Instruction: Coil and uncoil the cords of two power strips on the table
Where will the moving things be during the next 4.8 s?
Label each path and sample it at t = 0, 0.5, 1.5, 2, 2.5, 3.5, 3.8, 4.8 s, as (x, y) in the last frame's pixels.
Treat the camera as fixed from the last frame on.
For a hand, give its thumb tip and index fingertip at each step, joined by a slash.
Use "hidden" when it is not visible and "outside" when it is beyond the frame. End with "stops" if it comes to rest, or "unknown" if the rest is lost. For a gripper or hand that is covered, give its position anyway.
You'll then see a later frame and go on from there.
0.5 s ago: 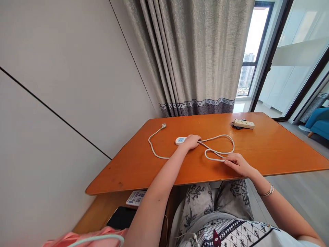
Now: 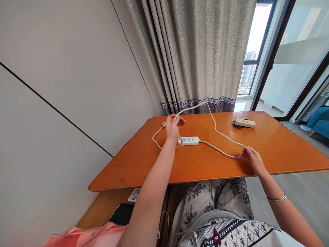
white power strip with blue sockets and white cord: (189, 141) (192, 142) (198, 138) (201, 144) (204, 143) (215, 172) (217, 175) (204, 155)
left hand: (179, 116)/(176, 117) (203, 155)/(208, 157) (208, 129)/(209, 132) (194, 112)/(193, 118) (203, 122)/(201, 127) (214, 137)/(215, 146) (215, 138)/(216, 150) (191, 130)/(192, 144)
right hand: (246, 147)/(243, 153) (245, 143)/(248, 149) (243, 136)/(242, 131) (227, 149)/(223, 147) (224, 158)/(219, 154) (220, 138)/(218, 137) (219, 140)/(214, 140) (223, 156)/(216, 145)

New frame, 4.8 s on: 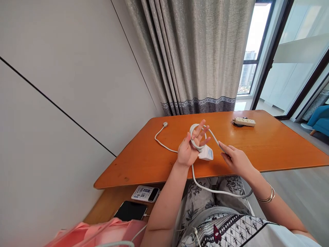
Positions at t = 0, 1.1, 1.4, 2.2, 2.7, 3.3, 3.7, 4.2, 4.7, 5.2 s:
white power strip with blue sockets and white cord: (205, 152) (202, 160) (202, 167) (207, 178) (208, 179) (209, 182) (212, 182) (215, 179) (215, 177) (208, 163)
left hand: (192, 128)/(193, 141) (200, 138)/(205, 133) (202, 142)/(205, 151) (208, 139)/(206, 152) (208, 137)/(205, 151) (211, 141)/(209, 155) (209, 141)/(206, 153) (206, 138)/(205, 153) (203, 138)/(203, 150) (189, 130)/(193, 143)
right hand: (223, 153)/(217, 143) (213, 169)/(208, 164) (211, 162)/(206, 157) (214, 144)/(207, 141) (214, 145)/(207, 145) (215, 145)/(210, 151) (220, 140)/(210, 144) (223, 138)/(220, 149) (222, 140)/(218, 149) (211, 153)/(210, 143)

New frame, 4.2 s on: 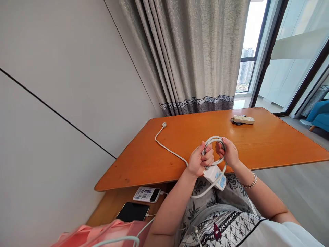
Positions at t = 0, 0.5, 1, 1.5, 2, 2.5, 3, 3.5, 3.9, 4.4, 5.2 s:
white power strip with blue sockets and white cord: (215, 177) (215, 175) (208, 162) (205, 157) (199, 152) (205, 157) (193, 160) (206, 179) (210, 181) stops
left hand: (205, 137)/(204, 152) (202, 137)/(202, 149) (188, 130)/(192, 143) (186, 130)/(192, 142) (187, 133)/(192, 141) (208, 143)/(211, 149) (198, 136)/(198, 145) (202, 140)/(203, 151) (203, 138)/(201, 150) (205, 139)/(202, 150) (202, 137)/(201, 151)
right hand: (222, 136)/(220, 148) (221, 138)/(217, 147) (210, 152)/(209, 142) (207, 162)/(207, 145) (205, 173)/(200, 158) (210, 166)/(210, 167) (217, 160)/(212, 160) (212, 132)/(206, 133) (214, 132)/(209, 137) (216, 133)/(212, 139) (212, 140)/(208, 132)

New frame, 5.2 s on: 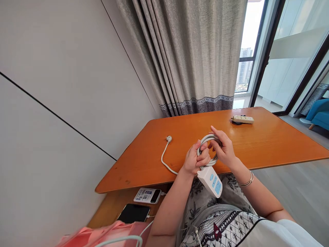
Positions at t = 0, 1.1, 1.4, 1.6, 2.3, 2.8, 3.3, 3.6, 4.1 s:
white power strip with blue sockets and white cord: (210, 181) (211, 179) (212, 181) (213, 179) (198, 158) (195, 156) (205, 159) (193, 172) (199, 182)
left hand: (201, 138)/(200, 151) (193, 135)/(193, 149) (195, 137)/(194, 151) (193, 136)/(193, 150) (153, 130)/(165, 145) (175, 137)/(181, 146) (207, 148)/(205, 153) (198, 146)/(199, 152) (198, 144)/(203, 156)
right hand: (211, 140)/(207, 132) (217, 139)/(207, 133) (219, 137)/(212, 141) (218, 138)/(211, 142) (215, 152)/(209, 141) (211, 160)/(204, 153) (204, 160)/(206, 163) (217, 159)/(217, 156) (212, 138)/(201, 133)

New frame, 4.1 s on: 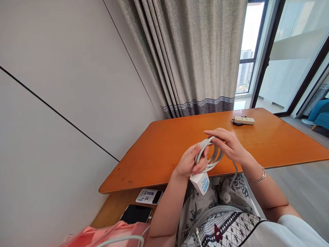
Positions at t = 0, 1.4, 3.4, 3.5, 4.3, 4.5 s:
white power strip with blue sockets and white cord: (200, 182) (196, 156) (211, 169) (208, 169) (212, 146) (212, 147)
left hand: (199, 145)/(204, 157) (194, 147)/(196, 148) (178, 133)/(191, 146) (174, 133)/(188, 145) (192, 133)/(196, 149) (194, 134)/(196, 148)
right hand: (213, 138)/(202, 134) (214, 165)/(208, 158) (214, 158)/(204, 158) (210, 174)/(205, 169) (220, 139)/(214, 128) (218, 144)/(211, 136)

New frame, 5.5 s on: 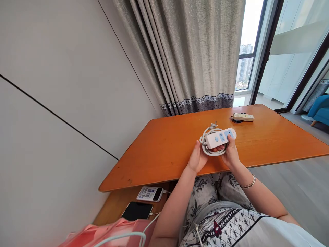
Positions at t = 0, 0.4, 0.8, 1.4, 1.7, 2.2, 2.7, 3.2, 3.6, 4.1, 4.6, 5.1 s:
white power strip with blue sockets and white cord: (221, 138) (222, 137) (220, 139) (231, 140) (257, 129) (257, 129) stops
left hand: (200, 137)/(213, 139) (203, 140)/(207, 149) (199, 137)/(209, 141) (212, 137)/(216, 137) (209, 144)/(207, 143) (211, 146)/(209, 144) (214, 148)/(211, 146) (214, 150)/(212, 147) (210, 155)/(209, 148) (209, 158)/(205, 152) stops
right hand: (227, 133)/(222, 140) (229, 134)/(221, 138) (226, 137)/(220, 141) (235, 140)/(233, 137) (259, 130)/(261, 128) (259, 129)/(261, 129) (260, 130)/(270, 130) (261, 131)/(274, 131) (238, 142)/(241, 135) (219, 155)/(220, 146) stops

